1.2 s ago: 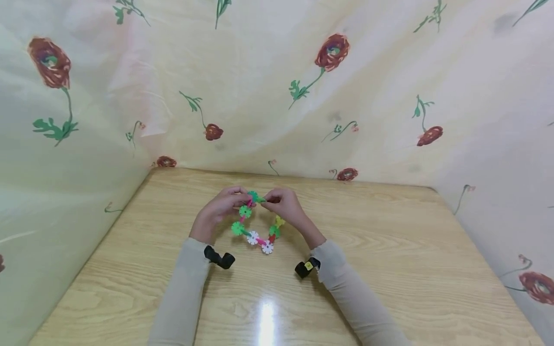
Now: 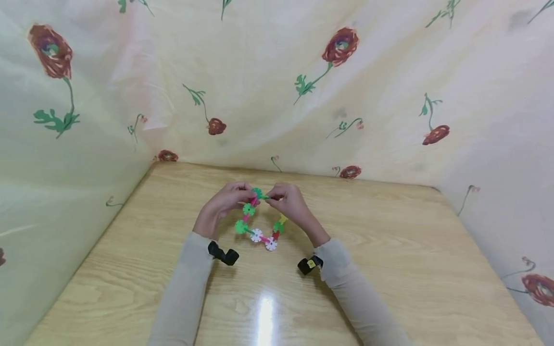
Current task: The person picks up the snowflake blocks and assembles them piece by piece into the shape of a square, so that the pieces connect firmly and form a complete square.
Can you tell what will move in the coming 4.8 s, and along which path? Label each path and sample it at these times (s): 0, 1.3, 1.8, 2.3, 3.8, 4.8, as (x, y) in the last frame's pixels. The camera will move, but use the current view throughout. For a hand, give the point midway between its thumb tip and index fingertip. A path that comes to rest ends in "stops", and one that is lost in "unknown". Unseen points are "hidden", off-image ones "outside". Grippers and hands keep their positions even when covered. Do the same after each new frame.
green snowflake block: (264, 197) (267, 196) (267, 194) (264, 194) (253, 200) (252, 200)
green snowflake block: hidden hidden hidden hidden (253, 195) (273, 197)
right hand: (275, 199) (276, 199) (274, 196) (274, 198) (262, 197) (280, 200)

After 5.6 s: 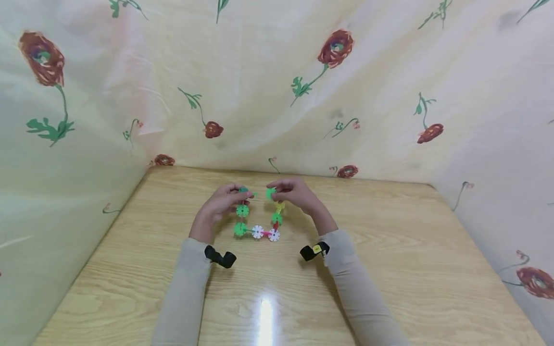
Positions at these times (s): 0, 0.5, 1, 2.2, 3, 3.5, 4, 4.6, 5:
multicolored snowflake block assembly: (259, 215) (260, 214) (262, 214) (258, 228) (256, 237) stops
green snowflake block: (252, 195) (254, 194) (256, 192) (249, 207) (248, 218) (249, 217) (249, 217) stops
green snowflake block: (271, 194) (266, 192) (264, 192) (257, 208) (257, 218) (257, 218) (257, 218) (256, 217) (256, 213)
yellow snowflake block: hidden hidden hidden hidden (229, 200) (230, 200) (245, 198) (260, 201) (266, 198)
left hand: (258, 193) (260, 192) (263, 192) (258, 207) (256, 217) (256, 217) (256, 217) (257, 214) (260, 213)
right hand: (279, 193) (275, 190) (272, 191) (268, 200) (245, 198) (240, 200) (253, 200) (268, 203) (274, 200)

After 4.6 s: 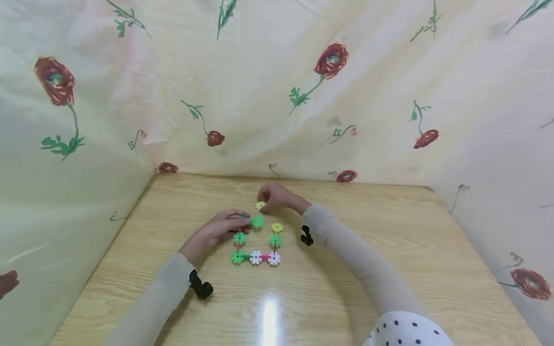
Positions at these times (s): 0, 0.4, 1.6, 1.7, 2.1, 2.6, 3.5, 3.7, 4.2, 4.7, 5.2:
multicolored snowflake block assembly: (257, 240) (256, 238) (264, 229) (264, 229) (264, 230) (267, 232) (265, 231) (266, 230) (265, 228) stops
green snowflake block: (249, 221) (249, 218) (255, 209) (255, 209) (256, 208) (260, 209) (260, 207) (260, 206) hidden hidden hidden
green snowflake block: (257, 222) (257, 218) (263, 208) (264, 208) (264, 209) (269, 210) (267, 209) (268, 208) stops
yellow snowflake block: (261, 206) (266, 203) (275, 206) (275, 206) (273, 208) (277, 209) (276, 208) (277, 207) stops
left hand: (258, 219) (260, 218) (266, 210) (267, 210) (268, 210) (275, 212) (275, 209) stops
right hand: (268, 207) (275, 205) (281, 207) (281, 207) (281, 208) (283, 212) (282, 210) (284, 207) (296, 209) (294, 207) (294, 204)

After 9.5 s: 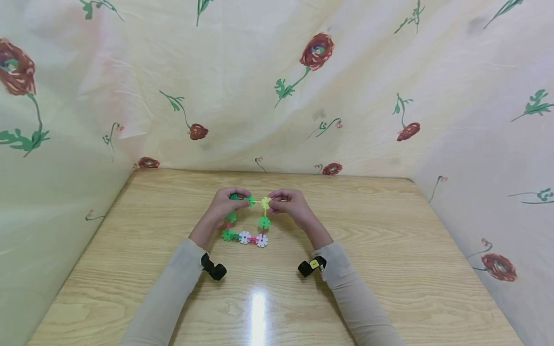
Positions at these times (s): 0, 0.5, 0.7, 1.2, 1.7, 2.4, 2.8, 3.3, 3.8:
left hand: (260, 199) (261, 200) (262, 200) (264, 201) (263, 202) (261, 203) (260, 203) (253, 201) (248, 206)

